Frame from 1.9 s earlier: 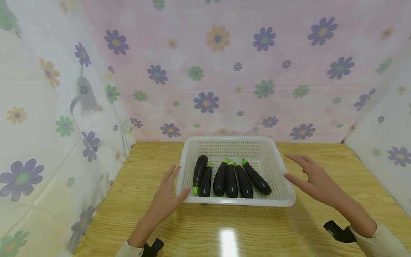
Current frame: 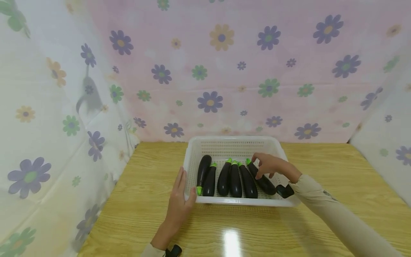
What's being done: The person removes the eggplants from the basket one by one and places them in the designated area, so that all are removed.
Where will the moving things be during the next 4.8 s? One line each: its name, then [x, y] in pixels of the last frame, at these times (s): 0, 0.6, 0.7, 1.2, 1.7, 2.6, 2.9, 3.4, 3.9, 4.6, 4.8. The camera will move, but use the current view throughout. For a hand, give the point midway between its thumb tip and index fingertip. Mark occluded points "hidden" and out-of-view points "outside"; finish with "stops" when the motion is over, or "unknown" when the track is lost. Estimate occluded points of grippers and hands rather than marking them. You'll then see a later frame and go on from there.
dark purple eggplant: [263, 181] [262, 180] [262, 181] [263, 174] [268, 170] [282, 162] [287, 159] [292, 157] [295, 157] stops
right hand: [258, 171] [256, 174] [256, 173] [257, 167] [261, 161] [274, 151] [281, 148] [286, 146] [290, 146] [293, 148] [294, 148]

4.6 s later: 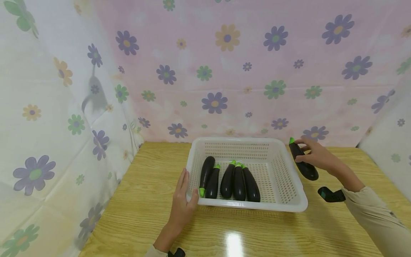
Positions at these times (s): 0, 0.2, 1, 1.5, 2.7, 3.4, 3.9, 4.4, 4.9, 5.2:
dark purple eggplant: [304, 161] [304, 163] [304, 167] [303, 168] [299, 170] [304, 172] stops
right hand: [299, 151] [300, 152] [297, 156] [295, 157] [295, 158] [303, 156] [298, 152] [285, 153] [275, 156] [268, 159]

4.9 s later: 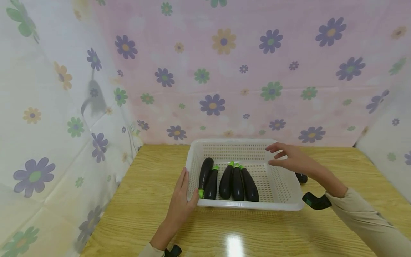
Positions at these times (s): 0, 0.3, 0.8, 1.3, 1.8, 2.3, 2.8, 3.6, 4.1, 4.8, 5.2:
dark purple eggplant: [250, 185] [250, 185] [250, 185] [250, 185] [250, 185] [250, 186] [251, 185] [255, 178] [255, 173] [265, 166] [273, 163]
right hand: [272, 157] [265, 159] [256, 162] [252, 167] [248, 170] [247, 175] [247, 176] [249, 167] [250, 161] [258, 153] [267, 150]

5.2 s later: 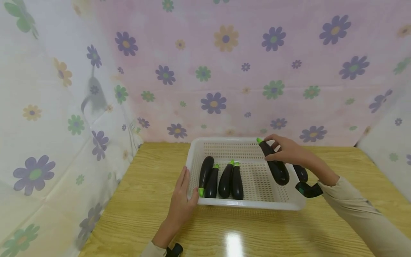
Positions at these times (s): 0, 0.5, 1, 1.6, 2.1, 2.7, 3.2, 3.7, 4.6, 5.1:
dark purple eggplant: [274, 163] [286, 164] [300, 163] [308, 160] [314, 161] [318, 162] [316, 166] [317, 168] [316, 167] [317, 170]
right hand: [268, 150] [280, 148] [293, 147] [302, 145] [307, 147] [313, 150] [313, 153] [314, 156] [316, 157] [315, 152]

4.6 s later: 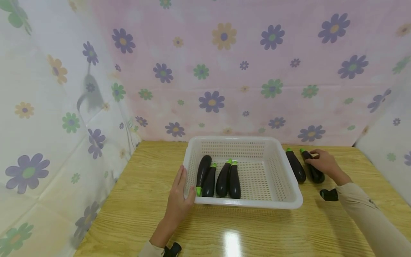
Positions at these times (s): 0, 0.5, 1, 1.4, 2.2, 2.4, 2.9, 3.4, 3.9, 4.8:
right hand: [313, 156] [313, 151] [304, 148] [296, 148] [283, 151] [278, 152] [267, 156] [258, 160] [250, 163] [238, 167]

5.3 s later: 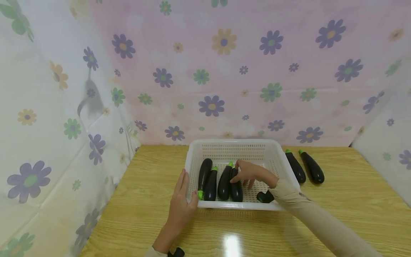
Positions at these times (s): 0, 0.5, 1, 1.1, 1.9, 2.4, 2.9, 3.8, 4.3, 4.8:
dark purple eggplant: [236, 185] [237, 186] [245, 184] [246, 182] [256, 181] [264, 176] [274, 171] [293, 170] [303, 171] [312, 173]
right hand: [237, 176] [235, 177] [240, 174] [241, 173] [249, 169] [257, 164] [267, 158] [286, 157] [297, 158] [306, 159]

